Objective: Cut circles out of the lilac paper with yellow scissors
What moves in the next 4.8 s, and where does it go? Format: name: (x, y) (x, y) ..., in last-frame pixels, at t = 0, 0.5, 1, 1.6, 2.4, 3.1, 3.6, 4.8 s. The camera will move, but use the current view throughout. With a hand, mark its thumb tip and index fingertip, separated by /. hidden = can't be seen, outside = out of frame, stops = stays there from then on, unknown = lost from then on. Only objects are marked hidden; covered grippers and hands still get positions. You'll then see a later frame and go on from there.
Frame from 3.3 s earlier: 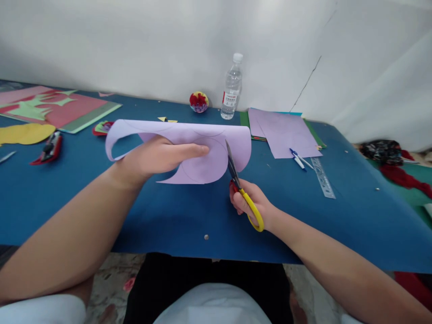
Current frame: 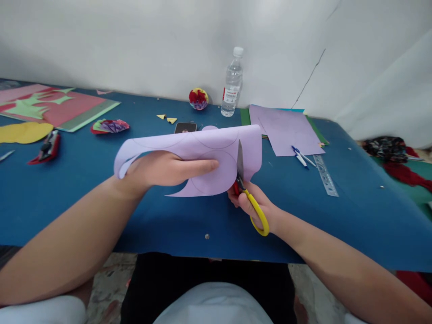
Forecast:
right hand: (238, 195)/(233, 198) (238, 196)/(233, 199) (239, 195)/(236, 201) (239, 196)/(236, 201) (234, 197)/(232, 200) (235, 197)/(234, 201) (233, 197)/(234, 201) (228, 198)/(232, 199)

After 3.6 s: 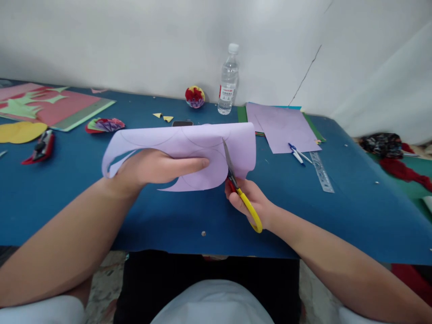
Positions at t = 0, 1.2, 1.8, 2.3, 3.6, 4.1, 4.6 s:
lilac paper with drawn circles: (190, 145) (189, 148) hidden hidden (183, 150) hidden hidden
right hand: (227, 194)/(229, 198) (222, 194)/(228, 196) (218, 195)/(227, 196) stops

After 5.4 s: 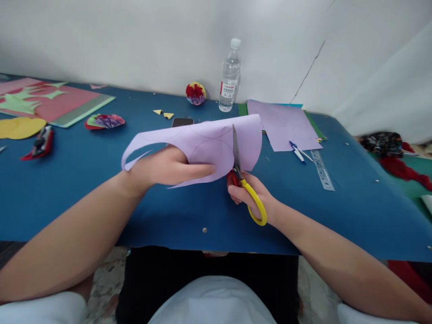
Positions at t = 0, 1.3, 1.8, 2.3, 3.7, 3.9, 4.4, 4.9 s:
lilac paper with drawn circles: (201, 145) (194, 144) (193, 144) (192, 143) (192, 141) (192, 133) (188, 127) (187, 129)
left hand: (214, 166)/(213, 152) (210, 161)/(212, 143) unknown
right hand: (223, 190)/(233, 190) (219, 194)/(231, 192) (218, 195)/(231, 192) (218, 196)/(233, 193) (219, 199)/(235, 197) (219, 198)/(235, 194) (220, 197)/(235, 194) (226, 197)/(233, 198)

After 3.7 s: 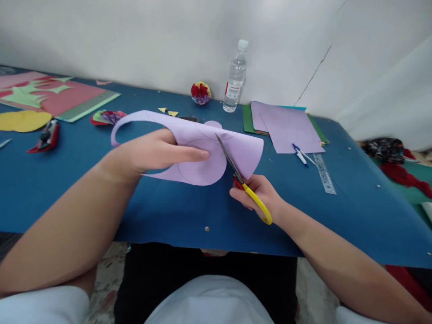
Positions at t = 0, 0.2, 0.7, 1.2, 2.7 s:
lilac paper with drawn circles: (199, 140) (199, 132) (196, 125) (195, 127) (192, 129)
left hand: (209, 156)/(206, 148) (212, 140)/(211, 142) (214, 137)/(212, 127) (213, 143)/(215, 128) (216, 148)/(212, 135)
right hand: (223, 198)/(239, 196) (223, 196)/(238, 194) (225, 195)/(239, 194) (231, 195)/(237, 197) (229, 189)/(234, 194)

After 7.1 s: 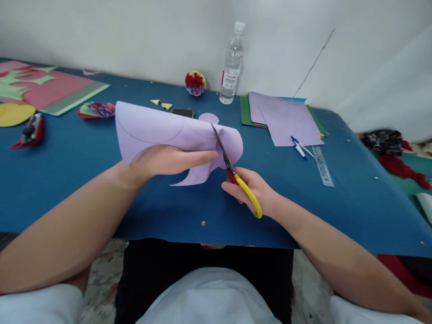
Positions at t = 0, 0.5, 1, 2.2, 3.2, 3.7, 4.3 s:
lilac paper with drawn circles: (181, 135) (181, 136) (182, 136) (183, 137) (192, 136) (200, 134) (206, 130)
left hand: (216, 154)/(205, 150) (216, 155)/(207, 149) (216, 156)/(207, 151) (219, 160)/(212, 152) (220, 154)/(211, 147) (219, 151)/(217, 128) (212, 143)/(193, 150)

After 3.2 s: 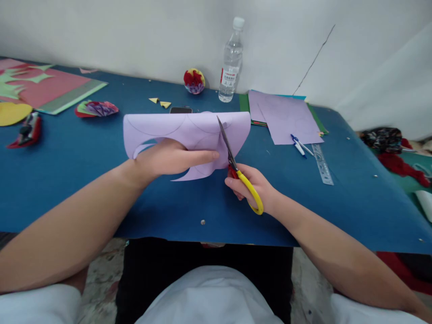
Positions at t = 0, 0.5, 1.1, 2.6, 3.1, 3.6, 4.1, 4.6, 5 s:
lilac paper with drawn circles: (190, 134) (198, 132) (204, 128) (206, 105) (208, 118) (211, 114) (213, 120) (214, 123) (212, 124)
yellow-handled scissors: (236, 168) (238, 168) (238, 168) (248, 162) (244, 164) (242, 165) stops
left hand: (218, 153)/(210, 145) (217, 149)/(215, 126) (210, 141)/(191, 148) (189, 179)/(226, 138) (223, 131)/(222, 122) (219, 128)/(216, 125) (221, 132)/(217, 130) (219, 137)/(219, 132) (220, 138)/(219, 134)
right hand: (219, 183)/(232, 183) (221, 181)/(231, 182) (220, 182)/(232, 183) (226, 170)/(239, 176) (224, 174)/(237, 178) (222, 177)/(236, 180) (229, 175)/(234, 181) (233, 175)/(232, 182) (230, 172)/(232, 179)

